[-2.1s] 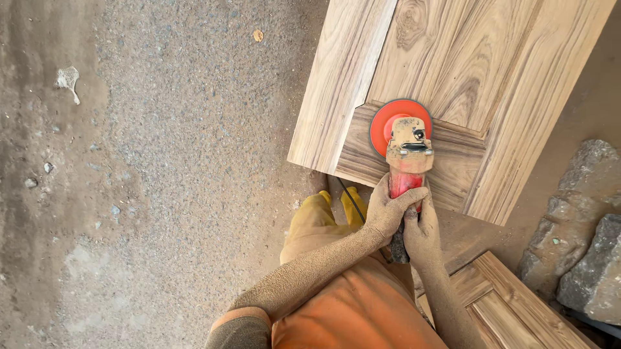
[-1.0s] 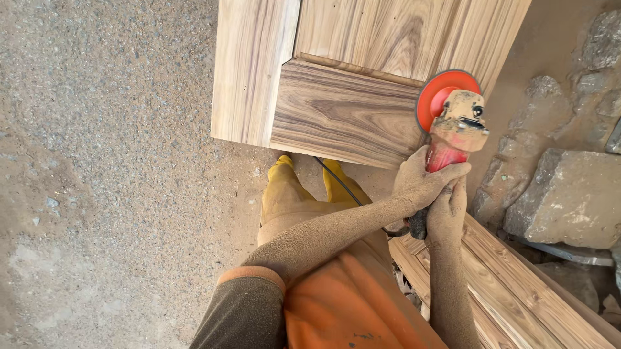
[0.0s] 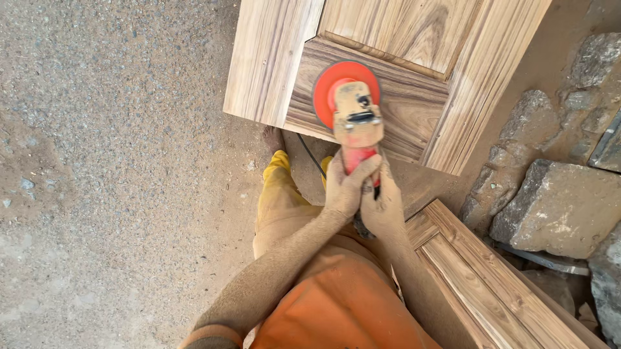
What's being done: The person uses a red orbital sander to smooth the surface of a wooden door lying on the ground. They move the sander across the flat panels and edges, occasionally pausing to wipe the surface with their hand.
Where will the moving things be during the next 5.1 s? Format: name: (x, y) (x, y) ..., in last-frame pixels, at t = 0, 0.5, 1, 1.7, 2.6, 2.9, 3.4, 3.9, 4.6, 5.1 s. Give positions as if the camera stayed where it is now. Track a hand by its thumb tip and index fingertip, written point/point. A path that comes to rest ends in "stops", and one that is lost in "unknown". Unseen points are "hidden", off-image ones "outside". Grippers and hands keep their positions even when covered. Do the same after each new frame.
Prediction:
red electric sander: (358, 137) (465, 158) (362, 85) (461, 138) (308, 141) (412, 167) (428, 195) (287, 160) (433, 206) (312, 148)
left hand: (376, 160)/(367, 147) (480, 182)/(457, 171) (378, 107)/(373, 102) (474, 163)/(450, 154) (328, 162)/(326, 149) (424, 189)/(413, 177) (437, 223)/(420, 210) (303, 180)/(303, 168) (446, 229)/(434, 219) (323, 172)/(322, 162)
right hand: (364, 173)/(374, 147) (457, 192)/(461, 173) (372, 126)/(380, 103) (459, 174)/(459, 159) (322, 179)/(334, 150) (410, 198)/(411, 184) (418, 225)/(415, 210) (301, 196)/(314, 163) (425, 236)/(426, 221) (323, 185)/(331, 162)

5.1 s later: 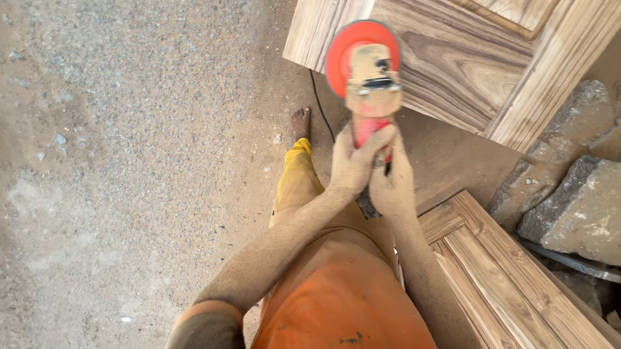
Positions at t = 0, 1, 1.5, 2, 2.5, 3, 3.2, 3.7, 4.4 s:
red electric sander: (373, 107) (509, 179) (412, 106) (370, 126) (451, 151) (304, 81) (372, 106) (523, 153) (367, 71)
left hand: (388, 131)/(382, 123) (523, 208)/(498, 191) (426, 133)/(412, 121) (390, 147)/(383, 134) (467, 176)/(444, 163) (323, 103)/(325, 96) (386, 130)/(378, 115) (540, 181)/(506, 167) (386, 92)/(377, 92)
right hand: (379, 149)/(388, 126) (496, 212)/(485, 197) (408, 148)/(412, 128) (372, 171)/(379, 155) (435, 188)/(434, 175) (320, 127)/(337, 94) (374, 145)/(386, 120) (510, 186)/(504, 170) (375, 121)/(389, 89)

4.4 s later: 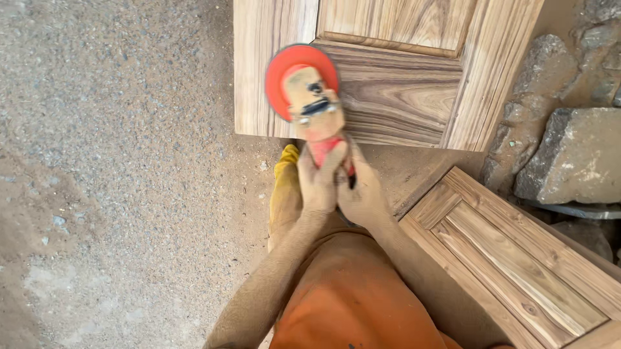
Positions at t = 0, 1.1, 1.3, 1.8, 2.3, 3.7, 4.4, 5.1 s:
red electric sander: (321, 128) (273, 112) (334, 103) (499, 144) (502, 161) (525, 80) (466, 107) (443, 159)
left hand: (342, 147)/(336, 141) (299, 127)/(303, 127) (353, 125)/(349, 121) (512, 167)/(474, 156) (421, 234)/(454, 220) (463, 163)/(464, 89) (400, 144)/(415, 102) (380, 177)/(404, 140)
right hand: (340, 170)/(346, 136) (302, 151)/(309, 110) (346, 139)/(358, 107) (491, 177)/(476, 160) (497, 181)/(469, 161) (490, 98)/(486, 93) (443, 110)/(434, 111) (426, 156)/(415, 155)

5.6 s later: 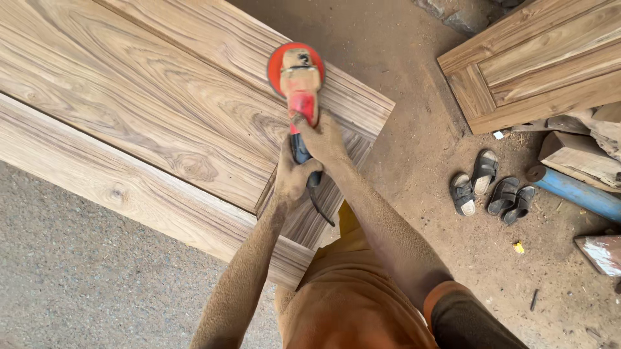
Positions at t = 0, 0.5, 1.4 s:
red electric sander: (302, 93) (335, 157) outside
left hand: (322, 168)/(304, 135) (381, 211)/(347, 177) outside
right hand: (295, 120)/(301, 123) (353, 188)/(341, 162) (323, 135)/(314, 95)

